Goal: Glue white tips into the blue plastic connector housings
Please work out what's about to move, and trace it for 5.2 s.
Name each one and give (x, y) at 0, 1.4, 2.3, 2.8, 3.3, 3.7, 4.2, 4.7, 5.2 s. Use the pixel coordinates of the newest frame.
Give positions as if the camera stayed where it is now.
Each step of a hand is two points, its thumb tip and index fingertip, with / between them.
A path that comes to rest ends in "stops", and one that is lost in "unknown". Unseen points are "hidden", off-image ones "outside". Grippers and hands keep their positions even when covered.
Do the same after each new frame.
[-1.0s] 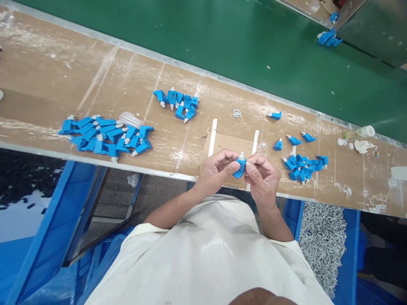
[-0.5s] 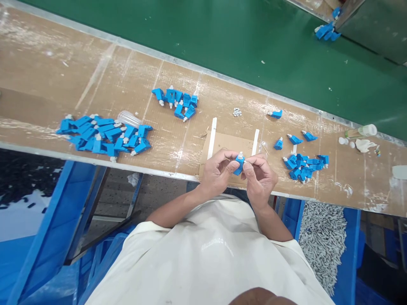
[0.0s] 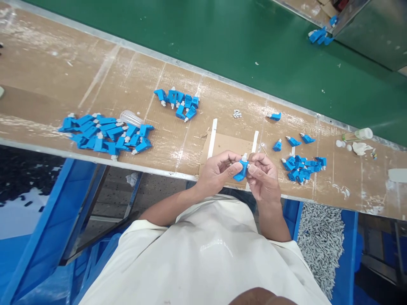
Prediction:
blue connector housing with white tip: (241, 169) (230, 182) stops
left hand: (244, 165)/(243, 166) (233, 179)/(236, 181) (234, 177)/(233, 179) (233, 175)/(235, 178) (233, 175)/(235, 179) (233, 176)/(235, 179) (233, 178)/(232, 182) stops
right hand: (250, 166)/(252, 162) (245, 192)/(239, 171) (234, 186)/(234, 174) (233, 181)/(236, 174) (236, 182)/(234, 174) stops

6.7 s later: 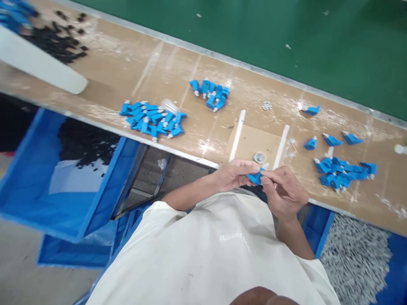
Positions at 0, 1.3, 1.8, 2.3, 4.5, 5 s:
blue connector housing with white tip: (256, 176) hidden hidden hidden (159, 102) (168, 112)
left hand: (262, 168)/(258, 175) (166, 106)/(168, 106) (286, 200)/(289, 204) (304, 237)/(286, 228) (165, 106)/(162, 105) (161, 112)/(166, 109)
right hand: (261, 179)/(261, 176) (252, 189)/(251, 184) (258, 199)/(254, 201) (245, 229)/(238, 231) (281, 190)/(276, 187) (274, 189)/(269, 185)

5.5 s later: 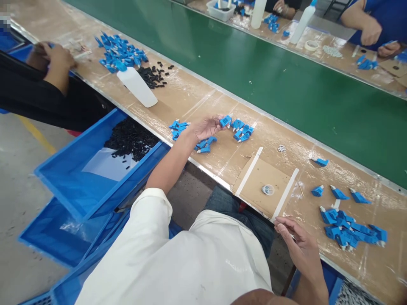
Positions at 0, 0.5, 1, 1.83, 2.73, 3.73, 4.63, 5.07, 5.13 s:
blue connector housing with white tip: (225, 122) (233, 110) (249, 117) stops
blue connector housing with white tip: (322, 162) (322, 162) (322, 162) (322, 162) (320, 167) (290, 177) (254, 176) stops
left hand: (221, 119)/(223, 119) (222, 110)/(222, 108) (233, 114)/(229, 116) unknown
right hand: (279, 224)/(274, 222) (289, 231)/(283, 227) (296, 233)/(290, 230) (298, 239)/(289, 234) (325, 174)/(323, 167) (309, 200)/(300, 191) (272, 190)/(267, 190) stops

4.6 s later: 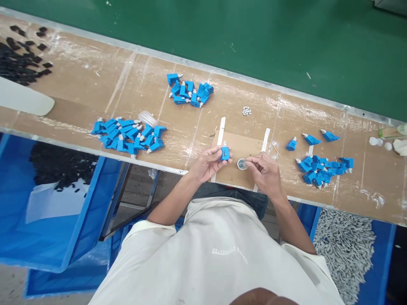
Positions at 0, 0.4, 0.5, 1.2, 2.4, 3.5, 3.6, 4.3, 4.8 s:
blue connector housing with white tip: (225, 152) (225, 152) (226, 151) (216, 155) (234, 166) (234, 169) (234, 170) (223, 159) (220, 158)
thin wooden glue stick: (245, 162) (244, 164) (245, 164) (246, 163) (257, 161) (245, 164) (245, 165) (257, 148) hidden
left hand: (226, 152)/(228, 149) (231, 160)/(225, 151) (231, 159)/(224, 151) (226, 154)/(224, 152) (235, 159)/(239, 168) (235, 162)/(239, 171) (235, 162)/(238, 172) (222, 154)/(229, 162) (220, 152)/(228, 162)
right hand: (246, 162)/(242, 163) (243, 164)/(240, 166) (243, 164)/(240, 166) (247, 160)/(243, 162) (266, 157)/(266, 157) (252, 166)/(247, 164) (252, 166)/(247, 164) (257, 157)/(252, 150) (252, 113)/(250, 117)

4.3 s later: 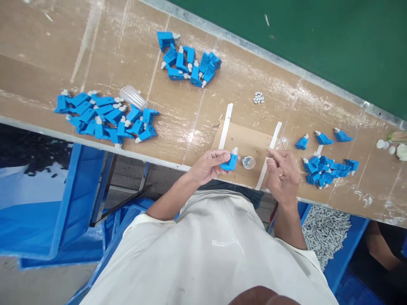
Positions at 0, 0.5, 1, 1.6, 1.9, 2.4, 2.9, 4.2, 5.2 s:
blue connector housing with white tip: (230, 162) (227, 161) (228, 157) (239, 172) (235, 175) (234, 174) (231, 174) (239, 177) (239, 177)
small white tip: hidden (262, 103) (268, 133) (261, 171) (253, 175) (254, 175) (251, 176) (246, 172) (246, 172)
left hand: (230, 156)/(235, 162) (227, 153)/(233, 161) (227, 151)/(233, 155) (241, 167)/(242, 167) (236, 170)/(238, 168) (235, 170)/(237, 169) (233, 169)/(236, 172) (241, 175)/(240, 170) (242, 177)/(241, 172)
right hand: (268, 161)/(263, 152) (264, 103)/(261, 107) (265, 127)/(268, 127) (266, 174)/(261, 168) (257, 182)/(256, 171) (257, 179)/(255, 170) (256, 179)/(255, 172) (246, 174)/(247, 174) (246, 173)/(246, 174)

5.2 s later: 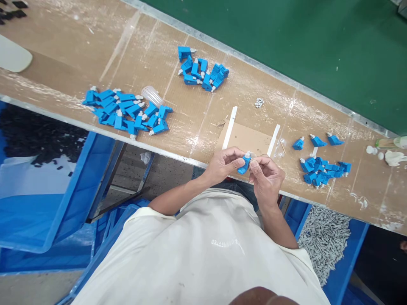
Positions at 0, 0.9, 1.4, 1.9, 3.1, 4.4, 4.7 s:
blue connector housing with white tip: (244, 164) (250, 170) (221, 120) (200, 83) stops
blue connector housing with white tip: (317, 141) (317, 141) (317, 141) (316, 143) (237, 147) (252, 166) (251, 167)
thin wooden glue stick: hidden hidden hidden hidden (255, 159) (271, 162) (268, 163)
left hand: (247, 162)/(245, 162) (258, 172)/(252, 170) unknown
right hand: (251, 161)/(250, 164) (257, 167)/(256, 160) (296, 177)/(288, 171) (314, 147)/(314, 142) (254, 156)/(254, 151) (286, 160)/(280, 157) (280, 163)/(274, 161)

